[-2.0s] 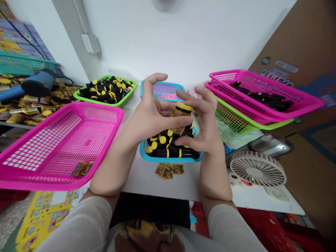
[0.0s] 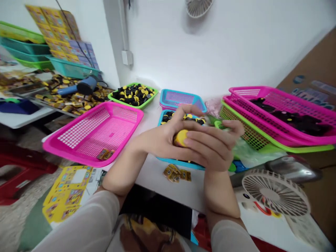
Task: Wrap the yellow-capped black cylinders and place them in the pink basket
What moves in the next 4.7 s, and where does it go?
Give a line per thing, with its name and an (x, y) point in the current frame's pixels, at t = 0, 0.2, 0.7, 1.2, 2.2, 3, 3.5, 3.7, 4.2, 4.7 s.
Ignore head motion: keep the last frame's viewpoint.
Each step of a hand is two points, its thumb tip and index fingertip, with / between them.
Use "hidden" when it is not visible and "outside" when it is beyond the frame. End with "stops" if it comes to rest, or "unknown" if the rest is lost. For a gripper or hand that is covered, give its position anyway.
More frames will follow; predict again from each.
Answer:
yellow-capped black cylinder: (181, 138) (160, 141) (91, 150) (97, 152) stops
yellow printed wrapper sleeve: (177, 141) (156, 145) (91, 151) (97, 152) stops
yellow-capped black cylinder: hidden hidden hidden hidden (183, 146) (221, 109) (204, 116) (206, 117) (202, 117) (198, 117)
yellow printed wrapper sleeve: hidden hidden hidden hidden (171, 172) (192, 116) (194, 127) (193, 123) (182, 117) (184, 116)
left hand: (203, 163)/(205, 133) (167, 145)/(164, 140) (100, 153)/(95, 150) (107, 142)/(106, 138) (162, 177)/(174, 176) (186, 117)/(191, 92) (194, 126)/(202, 98) (191, 124)/(204, 94) (195, 125)/(189, 77) (198, 127)/(199, 86)
right hand: (187, 144)/(181, 138) (174, 145)/(169, 140) (168, 146)/(169, 143) (162, 153)/(164, 149) (184, 151)/(174, 144) (225, 108)/(228, 106) (212, 111)/(205, 107) (211, 113)/(208, 108) (198, 120)/(207, 111) (191, 123)/(201, 115)

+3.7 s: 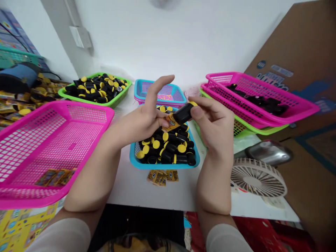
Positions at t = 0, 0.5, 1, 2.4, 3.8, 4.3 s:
yellow-capped black cylinder: (185, 113) (179, 114) (176, 115) (172, 119) (158, 113) (161, 122)
yellow printed wrapper sleeve: (170, 122) (155, 117) (157, 115) (165, 120) (153, 117) (157, 126)
left hand: (169, 123)/(179, 82) (173, 125)/(156, 58) (176, 127)/(170, 71) (175, 127)/(181, 89) (172, 123)/(160, 78) (179, 131)/(170, 84)
right hand: (190, 107)/(186, 101) (175, 118)/(185, 105) (167, 123)/(179, 112) (168, 127)/(173, 110) (155, 131)/(148, 110) (159, 136)/(154, 121)

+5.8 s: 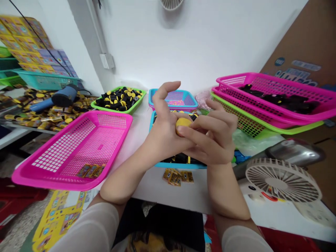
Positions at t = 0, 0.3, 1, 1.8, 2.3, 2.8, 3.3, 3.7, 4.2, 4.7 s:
yellow-capped black cylinder: (184, 126) (184, 133) (178, 138) (176, 139) (107, 154) (72, 168) (75, 169) stops
yellow printed wrapper sleeve: hidden (180, 133) (178, 140) (128, 154) (103, 161) (72, 169) (75, 169) stops
yellow-capped black cylinder: hidden hidden hidden hidden hidden hidden (165, 151) (171, 144) (175, 141) (179, 138)
left hand: (207, 132)/(185, 88) (201, 145)/(189, 86) (196, 162)/(194, 101) (205, 161)/(196, 98) (111, 157)/(104, 153) (84, 163)/(79, 163) (115, 162)/(115, 152) (168, 182)/(176, 180) (168, 184)/(176, 183) (170, 187)/(174, 188)

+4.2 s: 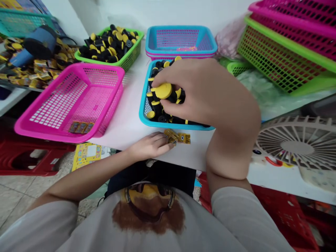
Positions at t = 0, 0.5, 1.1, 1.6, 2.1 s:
yellow-capped black cylinder: (166, 92) (171, 87) (241, 3) hidden hidden
yellow printed wrapper sleeve: (171, 138) (168, 140) (197, 12) (194, 48) (192, 16)
left hand: (162, 143)/(171, 143) (161, 146)/(166, 147) outside (205, 15)/(193, 48) unknown
right hand: (167, 98)/(151, 88) (171, 92)/(157, 82) (229, 3)/outside unknown

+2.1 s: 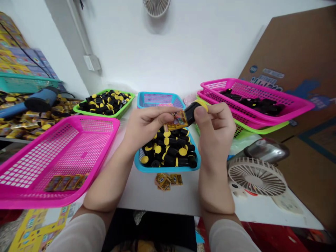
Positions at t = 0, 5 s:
yellow-capped black cylinder: (193, 112) (163, 148)
yellow printed wrapper sleeve: (177, 120) (158, 150)
left hand: (178, 113)/(179, 111) (189, 175)/(199, 117)
right hand: (196, 110)/(200, 115) (168, 152)/(153, 149)

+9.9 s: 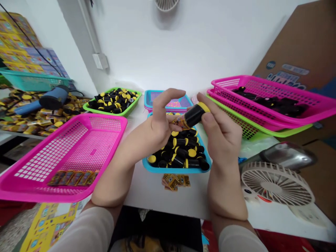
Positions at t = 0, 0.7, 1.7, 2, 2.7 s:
yellow-capped black cylinder: (194, 115) (184, 116) (178, 126) (177, 135) (172, 146)
yellow printed wrapper sleeve: (178, 122) (180, 121) (176, 131) (174, 139) (169, 150)
left hand: (174, 122)/(186, 94) (189, 125)/(174, 87) (196, 138)/(183, 105) (196, 153)/(190, 110) unknown
right hand: (205, 118)/(195, 92) (191, 128)/(179, 107) (174, 140)/(174, 122) (178, 153)/(174, 138) (186, 158)/(172, 158)

